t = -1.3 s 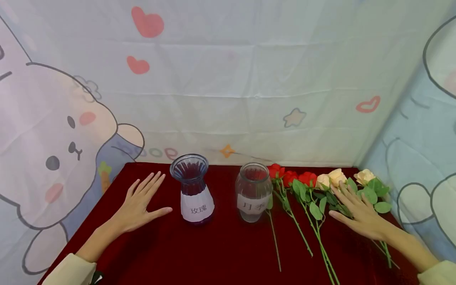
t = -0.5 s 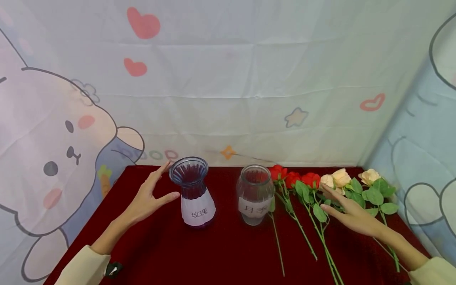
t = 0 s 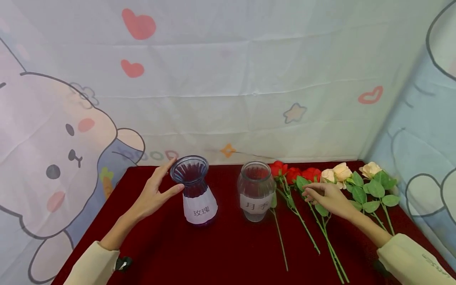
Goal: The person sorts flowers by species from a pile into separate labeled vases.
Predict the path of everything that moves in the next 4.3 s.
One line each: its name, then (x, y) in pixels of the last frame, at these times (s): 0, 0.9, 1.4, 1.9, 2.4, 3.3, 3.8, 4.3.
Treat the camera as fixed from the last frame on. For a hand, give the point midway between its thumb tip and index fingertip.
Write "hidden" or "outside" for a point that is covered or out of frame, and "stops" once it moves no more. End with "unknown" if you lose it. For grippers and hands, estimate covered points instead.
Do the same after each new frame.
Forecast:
large open red rose: (291, 201) (291, 201) (286, 204) (287, 199) (301, 177) (322, 153) (314, 144) (305, 136)
right hand: (298, 186) (281, 190) (277, 193) (280, 187) (295, 165) (318, 144) (312, 139) (303, 134)

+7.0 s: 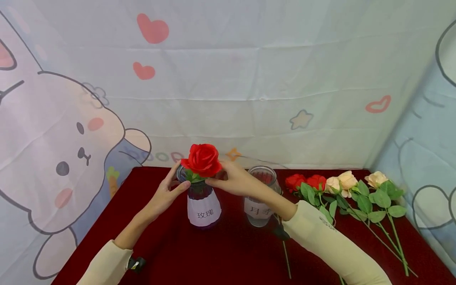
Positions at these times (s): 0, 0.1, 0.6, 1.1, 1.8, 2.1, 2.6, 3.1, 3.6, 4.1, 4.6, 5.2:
dark red rosebud: (281, 230) (281, 230) (281, 230) (281, 230) (281, 230) (281, 230) (281, 230) (281, 230) (281, 230) (279, 216) (283, 211) (301, 187)
right hand: (206, 175) (207, 176) (215, 172) (237, 164) (271, 164) (284, 175) (283, 194) (278, 203) (274, 204) (273, 207) (277, 200) (293, 181)

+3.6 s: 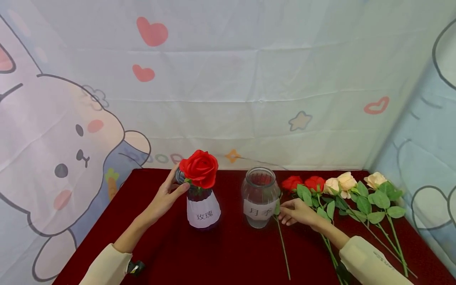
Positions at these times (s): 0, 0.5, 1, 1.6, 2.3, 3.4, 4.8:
dark red rosebud: (277, 215) (276, 215) (280, 211) (298, 186) (308, 172) (316, 150) (289, 139)
right hand: (274, 205) (273, 208) (276, 202) (292, 182) (301, 170) (309, 152) (277, 139)

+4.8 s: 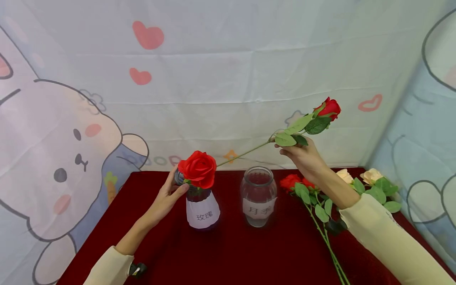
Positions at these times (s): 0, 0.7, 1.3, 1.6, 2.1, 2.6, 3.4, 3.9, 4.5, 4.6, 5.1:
dark red rosebud: (284, 136) (269, 134) (250, 141) (244, 146) (232, 154) (222, 155) (214, 156) (211, 157) stops
right hand: (274, 138) (262, 136) (246, 144) (237, 149) (225, 157) (218, 161) (208, 166) (207, 173) (213, 166) (215, 164) (211, 153)

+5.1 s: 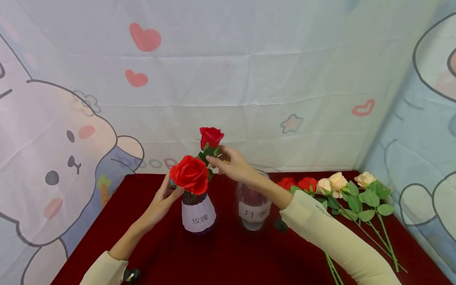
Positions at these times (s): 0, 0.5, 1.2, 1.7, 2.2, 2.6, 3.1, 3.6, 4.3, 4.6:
dark red rosebud: (207, 156) (204, 158) (201, 164) stops
right hand: (208, 156) (204, 159) (201, 167) (201, 171) (222, 178) (244, 177) (272, 178) (284, 184) (296, 196) (298, 201)

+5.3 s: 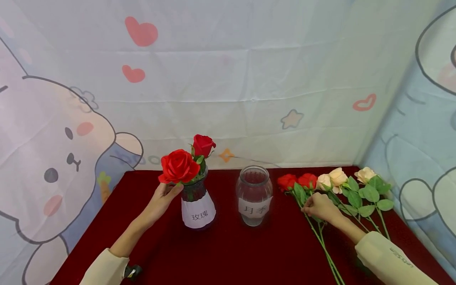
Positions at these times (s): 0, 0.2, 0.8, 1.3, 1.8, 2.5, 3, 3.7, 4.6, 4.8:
red rose with light green stem: (304, 210) (303, 210) (304, 210) (308, 190) (317, 173) (319, 166) (311, 159) (293, 145) (281, 139) (278, 139)
right hand: (296, 207) (298, 209) (298, 211) (299, 187) (310, 166) (315, 162) (306, 156) (288, 144) (275, 138) (271, 139)

